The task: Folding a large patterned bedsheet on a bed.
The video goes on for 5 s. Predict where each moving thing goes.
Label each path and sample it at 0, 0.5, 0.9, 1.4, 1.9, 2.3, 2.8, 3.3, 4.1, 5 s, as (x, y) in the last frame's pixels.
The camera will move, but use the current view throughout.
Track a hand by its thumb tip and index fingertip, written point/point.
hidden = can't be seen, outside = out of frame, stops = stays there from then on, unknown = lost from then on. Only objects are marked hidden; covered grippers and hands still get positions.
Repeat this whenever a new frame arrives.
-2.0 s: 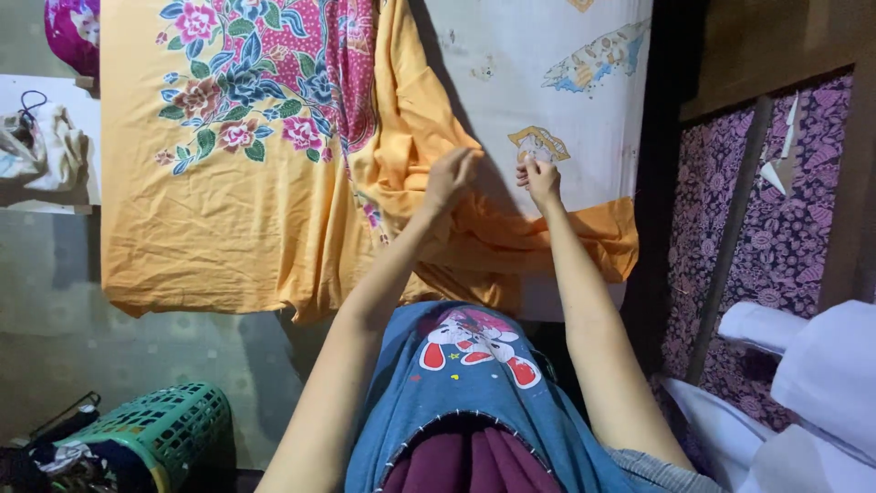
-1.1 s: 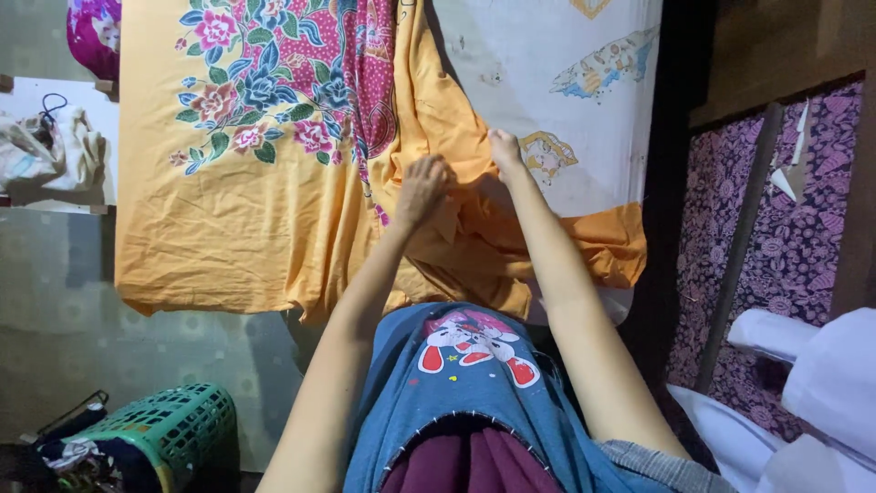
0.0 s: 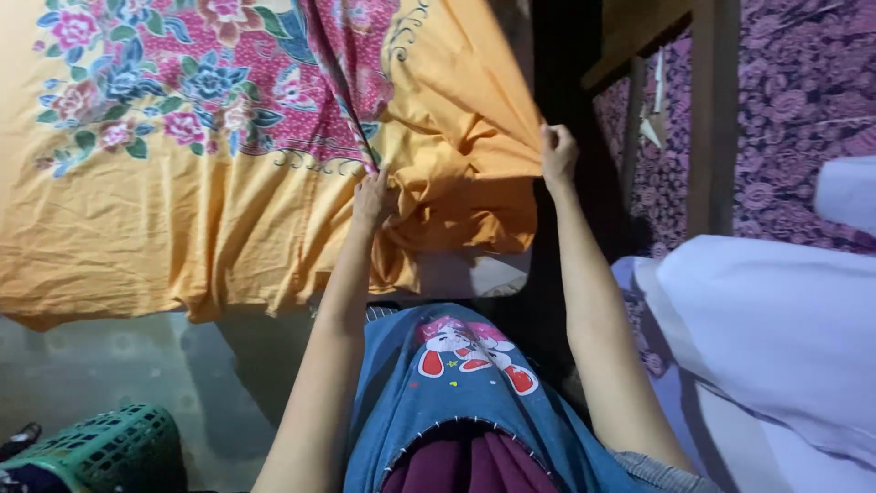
orange floral patterned bedsheet: (267, 144) (274, 141) (282, 142) (301, 154) (326, 147) (344, 167) (354, 176) (354, 169) (360, 148) (357, 159)
left hand: (397, 186)/(388, 167) (381, 193)/(384, 186) (373, 180)/(371, 172) (387, 189)/(379, 178) (431, 157)/(402, 155) (432, 168)/(408, 165) (438, 163)/(417, 161) (434, 163)/(414, 161) (437, 164)/(421, 155) (425, 182)/(415, 174)
right hand: (544, 125)/(545, 133) (555, 116)/(563, 128) (571, 119)/(578, 113) (530, 135)/(540, 144) (499, 74)/(507, 53) (472, 67)/(488, 29) (477, 60)/(492, 24) (471, 61)/(487, 26) (469, 41)/(477, 38) (448, 1)/(445, 8)

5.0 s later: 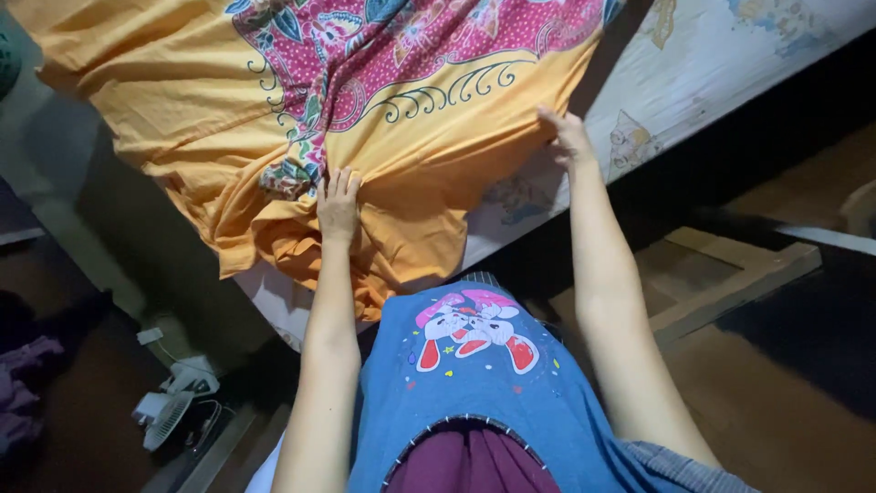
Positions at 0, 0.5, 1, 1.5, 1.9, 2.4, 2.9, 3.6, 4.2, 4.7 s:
orange floral patterned bedsheet: (322, 110) (311, 100) (343, 102) (364, 104) (363, 103) (364, 107) (369, 99) (377, 95) (373, 90) (374, 87)
left hand: (354, 193)/(356, 178) (351, 188)/(342, 173) (500, 160)/(481, 148) (497, 134)/(492, 121) (483, 145)/(476, 136) (495, 146)/(470, 143) (459, 154)/(457, 138) (458, 160)/(449, 138) (457, 124)/(449, 128) (439, 127)/(432, 123)
right hand: (539, 110)/(538, 107) (647, 84)/(612, 82) (557, 69)/(550, 65) (572, 47)/(547, 66) (560, 54)/(549, 64) (584, 26)/(561, 36) (576, 23)/(582, 50) (580, 25)/(594, 34) (546, 92)/(549, 50) (562, 51)/(564, 44)

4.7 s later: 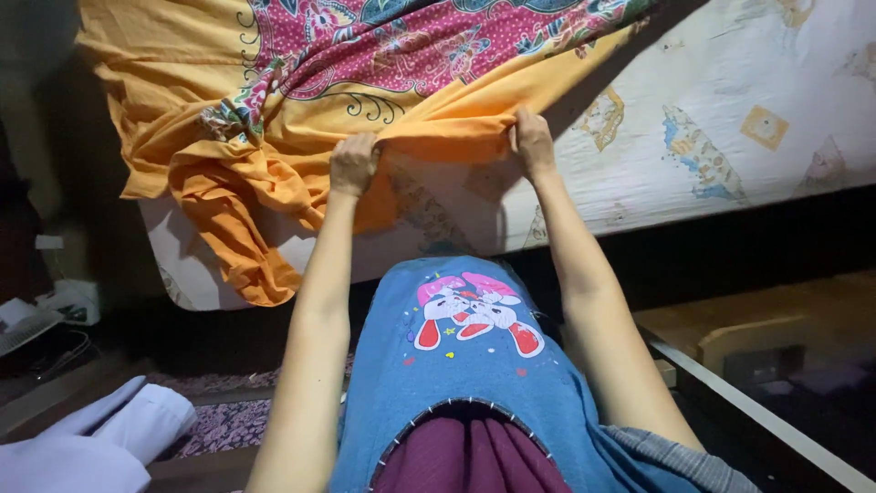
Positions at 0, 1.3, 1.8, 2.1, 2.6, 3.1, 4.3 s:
orange floral patterned bedsheet: (328, 85) (346, 90) (358, 92) (363, 97) (364, 83) (389, 74) (398, 89)
left hand: (378, 144)/(374, 138) (410, 163)/(403, 162) (420, 176)/(399, 172) (410, 187)/(411, 173) (405, 168)/(397, 142) (533, 139)/(521, 115) (510, 147)/(502, 148)
right hand: (511, 124)/(514, 118) (565, 121)/(561, 125) (549, 167)/(575, 160) (545, 180)/(561, 177) (588, 122)/(584, 133) (579, 83)/(575, 87) (570, 155)/(578, 129)

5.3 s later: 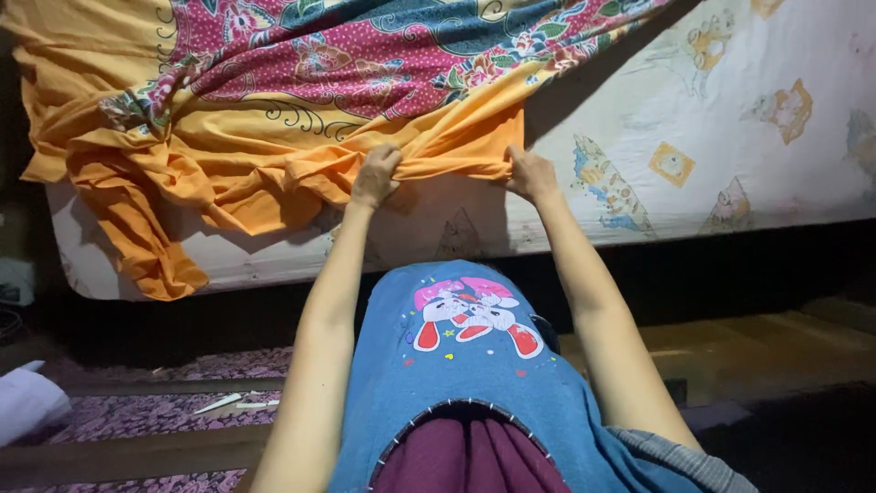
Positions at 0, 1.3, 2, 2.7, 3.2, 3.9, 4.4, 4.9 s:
orange floral patterned bedsheet: (294, 96) (344, 103) (386, 88) (423, 100) (442, 83) (446, 79) (376, 56) (295, 62)
left hand: (396, 176)/(400, 158) (441, 211)/(447, 199) (489, 177)/(470, 179) (510, 197)/(503, 181) (550, 166)/(541, 163) (549, 168)/(536, 167) (472, 155)/(464, 149) (436, 150)/(430, 144)
right hand: (502, 177)/(510, 156) (547, 218)/(564, 211) (590, 199)/(584, 191) (605, 173)/(605, 182) (656, 155)/(645, 161) (692, 153)/(689, 155) (644, 177)/(661, 180) (549, 211)/(560, 214)

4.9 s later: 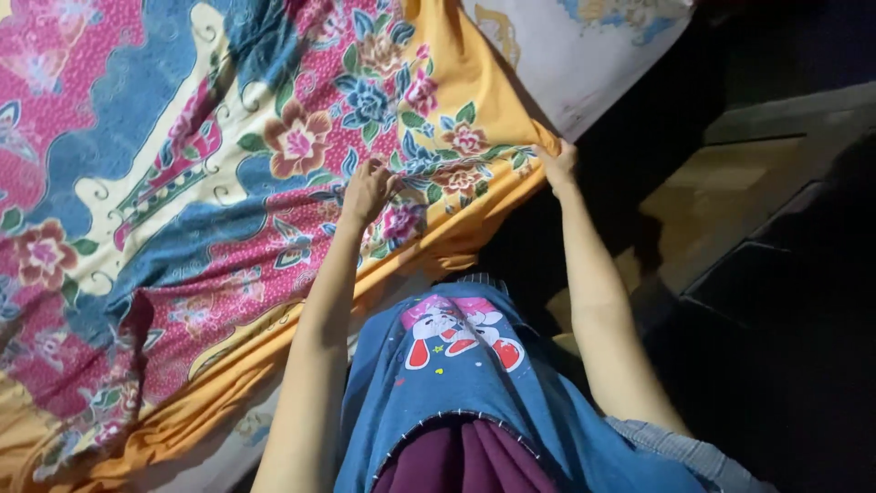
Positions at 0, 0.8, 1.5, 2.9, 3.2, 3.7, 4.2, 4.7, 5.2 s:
orange floral patterned bedsheet: (226, 205) (248, 190) (345, 131) (335, 136) (333, 124) (340, 133) (367, 134) (364, 119) (380, 112)
left hand: (397, 179)/(388, 177) (451, 151)/(442, 126) (501, 136)/(497, 100) (497, 134)/(494, 103) (496, 131)/(494, 99) (498, 134)/(496, 103) (506, 140)/(506, 111) (531, 94)/(518, 91) (599, 94)/(614, 54)
right hand: (533, 146)/(544, 141) (550, 141)/(590, 127) (552, 147)/(593, 130) (557, 151)/(584, 138) (558, 149)/(583, 136) (559, 152)/(583, 140) (566, 162)/(582, 167) (580, 162)/(593, 170) (613, 204)/(618, 199)

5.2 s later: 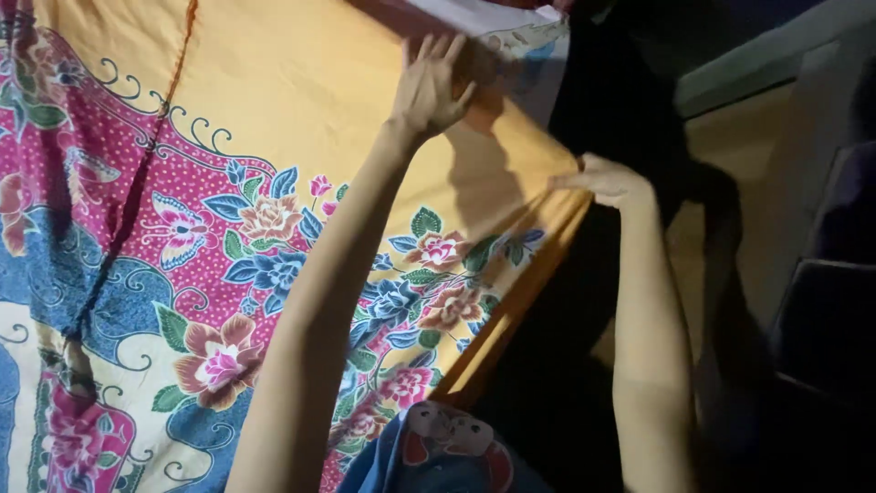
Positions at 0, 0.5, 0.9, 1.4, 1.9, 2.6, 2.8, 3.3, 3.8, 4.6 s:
orange floral patterned bedsheet: (253, 233) (294, 206) (288, 200) (300, 178) (294, 184) (301, 165) (305, 167) (304, 178) (287, 172) (283, 180)
left hand: (469, 84)/(457, 36) (475, 79)/(464, 30) (479, 81)/(457, 41) (487, 90)/(465, 45) (487, 93)/(468, 49) (496, 43)/(479, 6) (520, 31)/outside (531, 26)/outside (498, 54)/(495, 11) (506, 71)/(483, 18)
right hand: (554, 181)/(555, 172) (604, 112)/(642, 87) (584, 87)/(611, 65) (565, 86)/(576, 84) (570, 106)/(580, 110) (618, 60)/(621, 77) (643, 58)/(647, 71) (655, 88)/(661, 87) (649, 66)/(665, 55) (631, 82)/(632, 86)

